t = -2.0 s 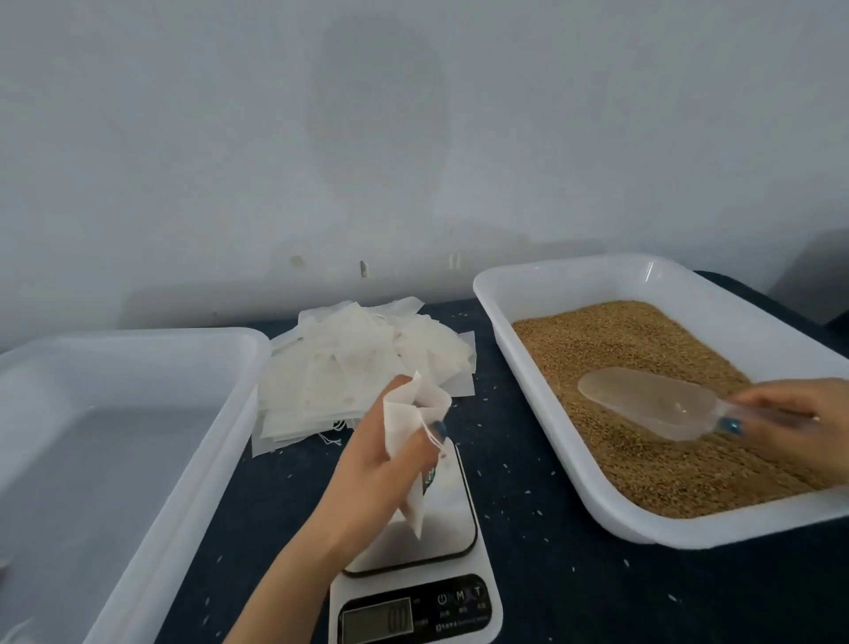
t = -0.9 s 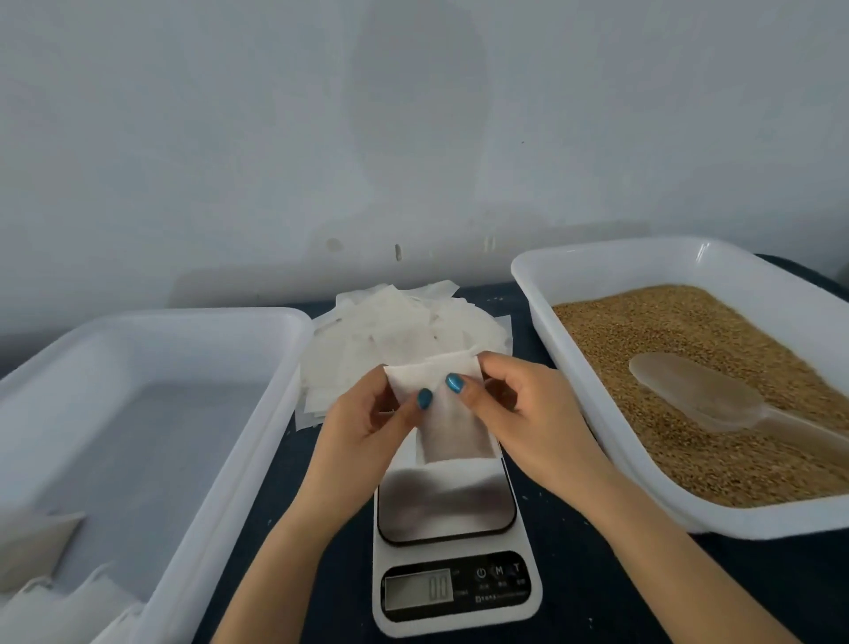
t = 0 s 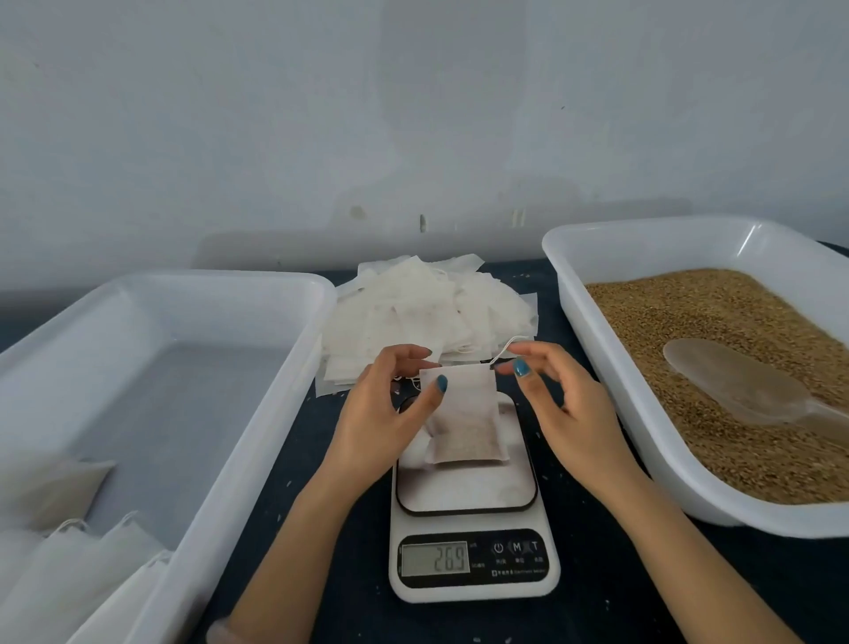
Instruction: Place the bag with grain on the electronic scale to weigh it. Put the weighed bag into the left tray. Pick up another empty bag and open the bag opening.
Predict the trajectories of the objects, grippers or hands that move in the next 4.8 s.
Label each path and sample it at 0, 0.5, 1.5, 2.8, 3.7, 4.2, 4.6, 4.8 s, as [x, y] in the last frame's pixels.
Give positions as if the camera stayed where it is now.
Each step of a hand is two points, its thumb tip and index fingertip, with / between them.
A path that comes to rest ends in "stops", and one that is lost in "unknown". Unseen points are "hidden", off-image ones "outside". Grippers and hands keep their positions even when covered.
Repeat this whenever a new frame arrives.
white drawstring bag: [463, 417] [463, 417] [82, 419] hidden [79, 458] stops
white drawstring bag: hidden hidden hidden hidden hidden [427, 323] [420, 307] [452, 342]
left hand: [441, 377]/[427, 349] [441, 377]/[429, 356] [24, 367]/[11, 385] [211, 356]/[205, 331] [425, 327]/[425, 336] [424, 327]/[408, 349] [412, 306]/[410, 303] [443, 337]/[442, 328]
right hand: [518, 369]/[507, 349] [518, 374]/[509, 352] [94, 461]/[122, 384] [187, 466]/[141, 474] [500, 375]/[481, 361] [509, 384]/[492, 367] [509, 360]/[500, 340] [512, 342]/[486, 335]

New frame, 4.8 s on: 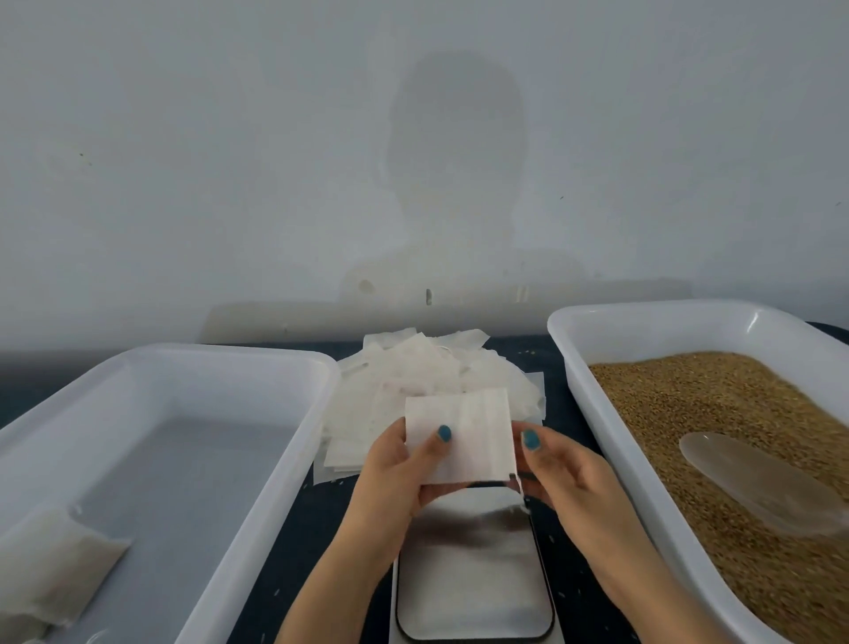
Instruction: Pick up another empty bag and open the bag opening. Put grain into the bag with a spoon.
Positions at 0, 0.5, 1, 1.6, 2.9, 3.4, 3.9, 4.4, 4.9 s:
clear plastic scoop: [777, 490] [777, 490] [777, 490] [777, 490] hidden hidden [829, 436] [762, 443] hidden
white drawstring bag: [459, 436] [463, 464] [483, 493] [469, 487] [470, 481] [466, 482] [467, 485] [463, 482] hidden
left hand: [449, 431]/[448, 417] [465, 448]/[438, 419] [504, 535]/[489, 432] [473, 512]/[460, 457] [490, 502]/[473, 452] [484, 504]/[468, 452] [478, 506]/[469, 457] [477, 507]/[468, 460] unknown
right hand: [521, 441]/[493, 428] [516, 471]/[533, 456] [478, 488]/[476, 470] [468, 483]/[483, 495] unknown

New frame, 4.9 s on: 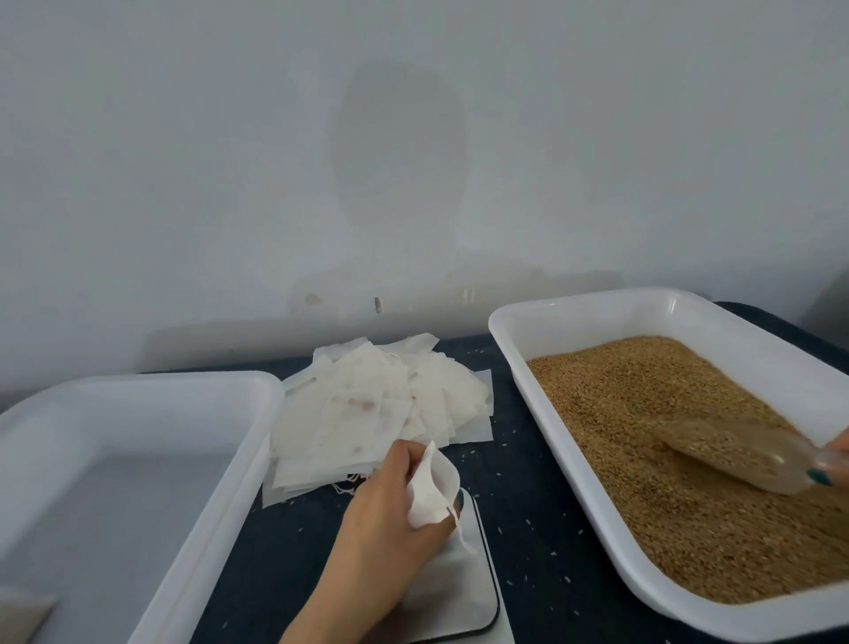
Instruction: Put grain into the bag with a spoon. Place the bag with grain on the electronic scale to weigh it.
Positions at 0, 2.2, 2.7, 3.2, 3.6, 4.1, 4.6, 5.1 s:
white drawstring bag: hidden hidden hidden hidden [423, 495] [411, 515] stops

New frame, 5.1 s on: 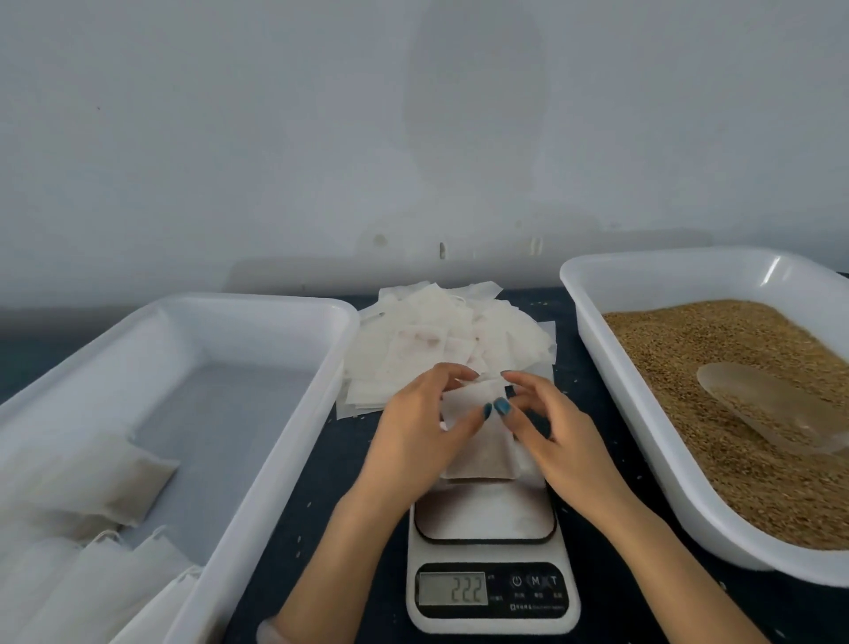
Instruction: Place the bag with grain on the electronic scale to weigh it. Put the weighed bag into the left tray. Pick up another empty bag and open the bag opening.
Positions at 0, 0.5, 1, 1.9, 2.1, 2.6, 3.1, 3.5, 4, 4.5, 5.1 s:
white drawstring bag: [478, 432] [310, 438] [149, 463] [124, 490] stops
white drawstring bag: [422, 351] [422, 351] [422, 351] [422, 351] [422, 351] [422, 351] [430, 358] [431, 357] [458, 350] [480, 387] [473, 385]
left hand: [485, 405]/[476, 375] [268, 393]/[262, 394] [107, 450]/[101, 454] [402, 435]/[413, 388] [414, 371]/[417, 344] [411, 366]/[415, 345] [393, 372]/[401, 358] [389, 365]/[406, 337] [463, 364]/[476, 360] [488, 392]/[499, 384] [480, 390]/[485, 398]
right hand: [500, 408]/[496, 375] [291, 379]/[303, 383] [148, 439]/[151, 417] [429, 409]/[400, 386] [513, 426]/[496, 402] [517, 424]/[498, 404] [521, 426]/[501, 405] [520, 425]/[502, 403] [517, 395]/[513, 360] [529, 396]/[519, 372] [521, 392]/[523, 383]

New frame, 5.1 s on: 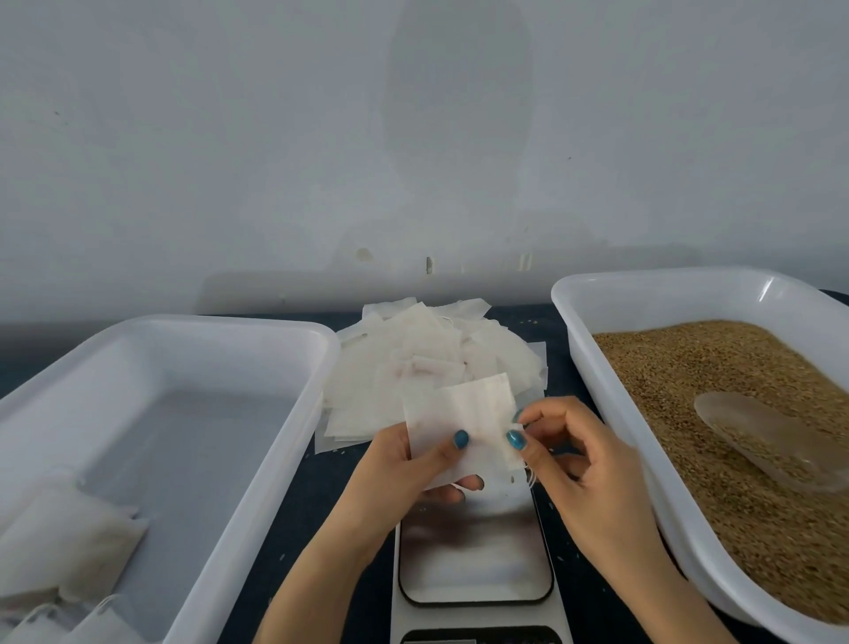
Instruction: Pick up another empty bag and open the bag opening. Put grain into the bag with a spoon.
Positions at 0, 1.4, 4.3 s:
white drawstring bag: [463, 433] [479, 451] hidden
left hand: [470, 433]/[475, 438] [464, 491]/[455, 446] unknown
right hand: [514, 438]/[516, 427] [510, 454]/[491, 443] unknown

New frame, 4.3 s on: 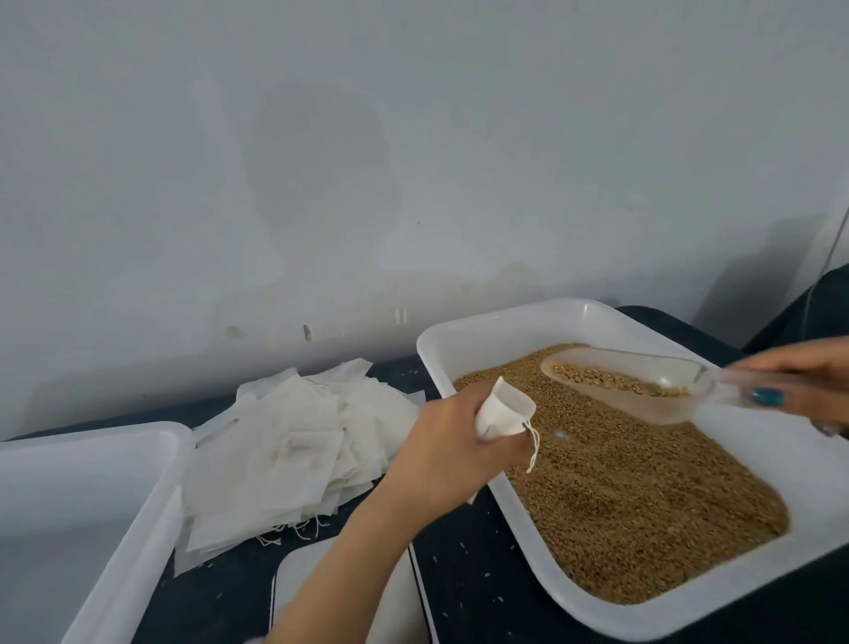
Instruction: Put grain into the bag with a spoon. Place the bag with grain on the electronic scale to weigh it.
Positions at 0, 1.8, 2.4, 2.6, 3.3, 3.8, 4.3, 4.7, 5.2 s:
white drawstring bag: hidden hidden [415, 437] [395, 443] [335, 569] [334, 563] [334, 563] [334, 563] outside

